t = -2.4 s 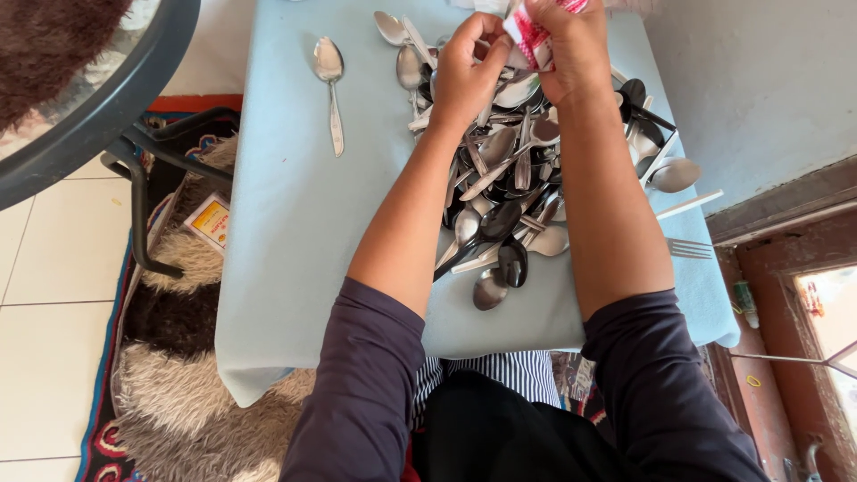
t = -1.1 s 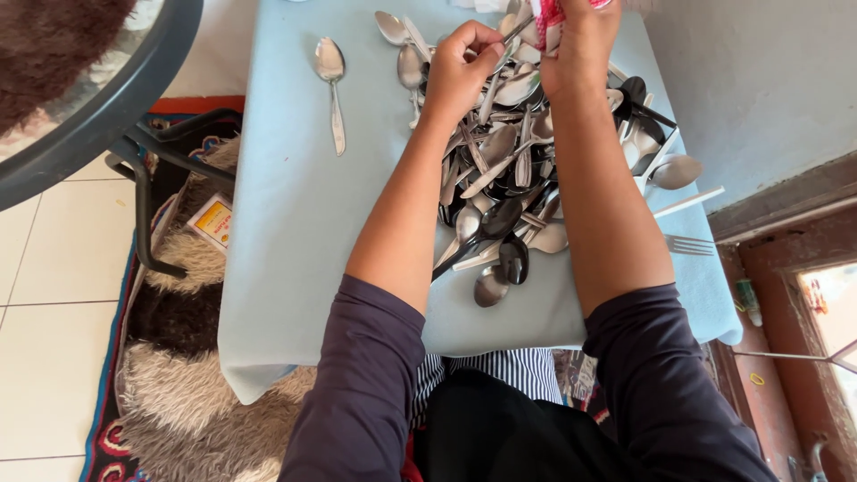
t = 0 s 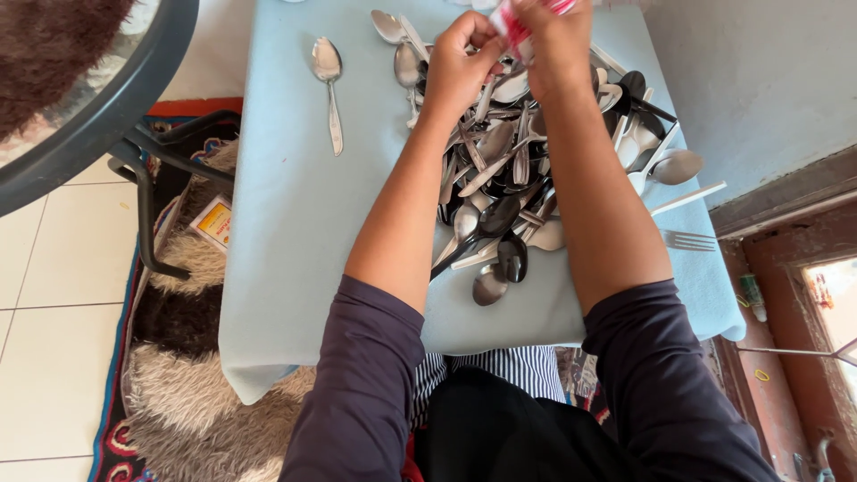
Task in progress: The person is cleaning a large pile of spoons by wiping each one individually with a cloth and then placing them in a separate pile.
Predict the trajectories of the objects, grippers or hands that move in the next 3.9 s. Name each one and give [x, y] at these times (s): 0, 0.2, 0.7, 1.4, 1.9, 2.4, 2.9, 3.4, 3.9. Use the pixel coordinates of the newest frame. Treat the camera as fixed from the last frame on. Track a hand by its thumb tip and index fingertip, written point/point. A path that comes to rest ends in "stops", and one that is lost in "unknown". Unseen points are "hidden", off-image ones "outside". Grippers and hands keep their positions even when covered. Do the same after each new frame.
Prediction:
red and white checked cloth: [517, 21] [509, 27] [487, 39] [532, 24] [514, 28] [530, 23] [536, 16] [531, 25] [529, 25]
steel spoon: [501, 54] [479, 21] [478, 15] [476, 8] [473, 11] [496, 55] [494, 63] stops
left hand: [502, 38]/[497, 44] [486, 36]/[485, 20] [462, 4]/[472, 7] [463, 7]/outside [472, 12]/[475, 13] [513, 36]/[508, 39] [509, 38]/[508, 44] [507, 44]/[503, 49] [506, 45]/[504, 49]
right hand: outside [493, 7]/outside [462, 77]/[462, 47] outside outside outside outside stops

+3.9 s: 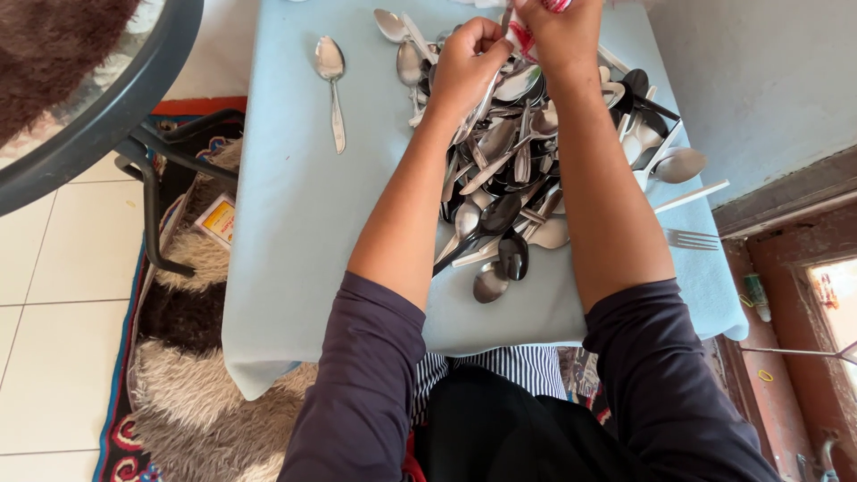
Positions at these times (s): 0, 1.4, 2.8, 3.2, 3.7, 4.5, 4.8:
steel spoon: [495, 64] [385, 48] [343, 94] stops
steel spoon: [404, 37] [404, 37] [404, 37] [404, 37] [394, 28] [490, 62] [490, 69]
left hand: [508, 45]/[506, 50] [382, 45]/[386, 41] [394, 49]/[391, 39] [425, 55]/[396, 31] [395, 30]/[383, 12] [496, 16]/outside [506, 11]/[509, 8]
right hand: outside outside [520, 4]/outside [517, 6]/outside [517, 4]/outside outside outside

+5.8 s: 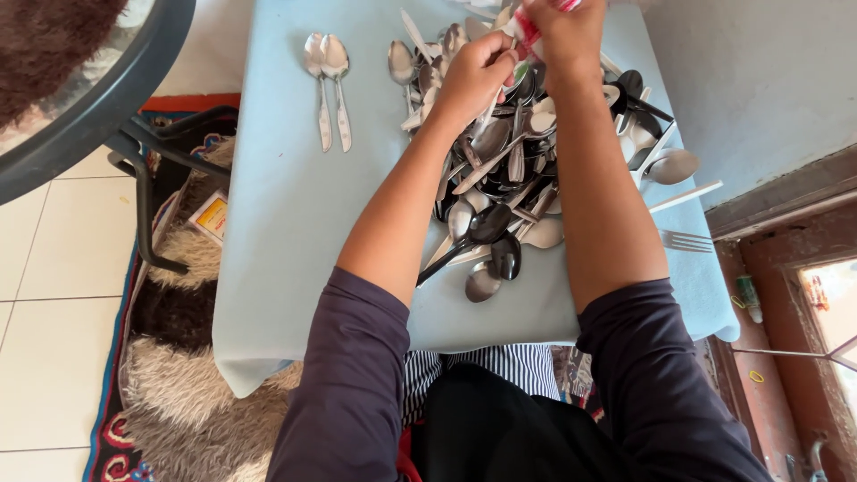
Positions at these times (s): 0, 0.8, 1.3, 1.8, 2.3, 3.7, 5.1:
steel spoon: [501, 83] [502, 64] [503, 65] [506, 63] [497, 56] [487, 53] [463, 61]
left hand: [514, 55]/[518, 68] [510, 62]/[514, 73] [511, 65]/[517, 75] [509, 65]/[516, 75] [517, 54]/[514, 50] [505, 51]/[503, 45] [452, 16]/[460, 16]
right hand: outside outside outside outside outside [509, 4]/outside [511, 16]/outside

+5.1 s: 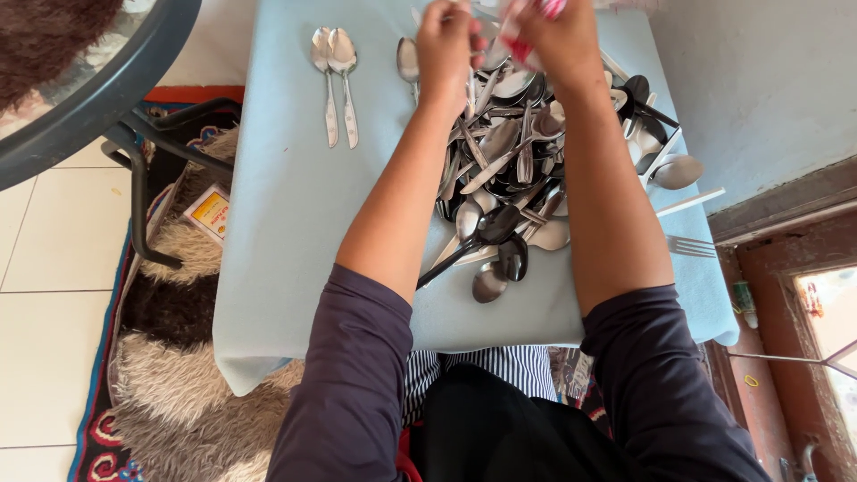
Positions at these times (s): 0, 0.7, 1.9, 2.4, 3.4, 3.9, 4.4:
red and white checked cloth: [528, 27] [530, 21] outside outside [554, 7] [556, 10] [527, 34]
steel spoon: [471, 60] [505, 49] [510, 29] [512, 32] [506, 38] [499, 39] [491, 55]
left hand: [461, 15]/[469, 15] [515, 37]/[522, 45] [515, 39]/[514, 48] [516, 42]/[517, 49] [515, 47]/[514, 56] [494, 29]/[506, 37] [487, 20]/[493, 12]
right hand: [521, 17]/outside outside outside outside outside outside outside

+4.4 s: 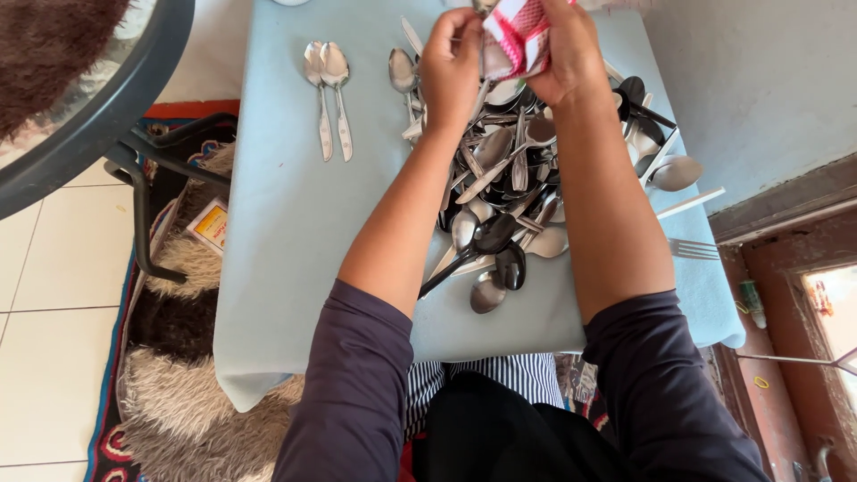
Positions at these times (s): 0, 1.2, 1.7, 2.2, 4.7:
red and white checked cloth: [517, 37] [513, 32] [506, 28] [495, 47] hidden
steel spoon: [482, 60] [481, 25] [474, 31] [459, 53] [510, 30]
left hand: [476, 25]/[482, 17] [495, 22]/[491, 15] [477, 9]/[481, 4] [438, 8]/[442, 6] [515, 42]/[522, 48]
right hand: outside [506, 5]/outside [472, 33]/[482, 9] [480, 90]/[479, 54] unknown

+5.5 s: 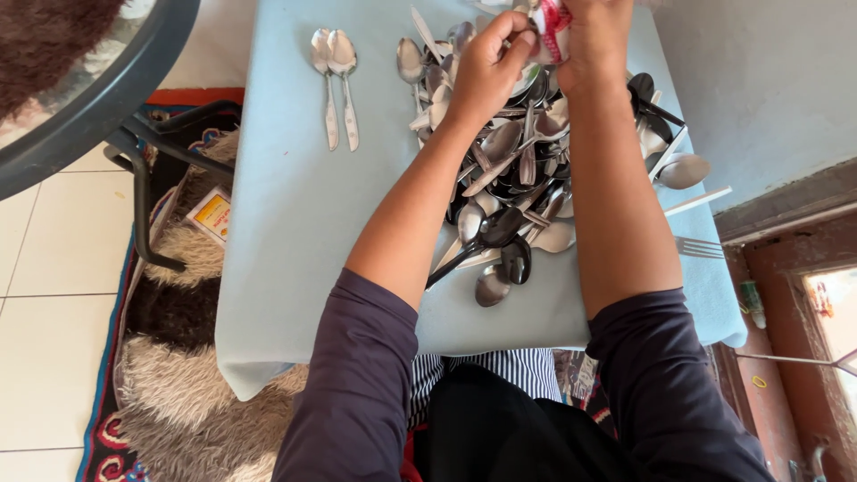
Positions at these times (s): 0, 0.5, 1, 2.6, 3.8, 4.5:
steel spoon: [525, 21] [524, 25] [523, 22] [506, 15] [508, 74] [509, 73]
left hand: [530, 36]/[536, 43] [532, 33]/[534, 41] [530, 31]/[538, 32] [526, 13]/outside [531, 30]/[537, 7] [528, 32]/[534, 9]
right hand: outside outside outside outside [593, 48]/[617, 35] [629, 116]/[653, 105]

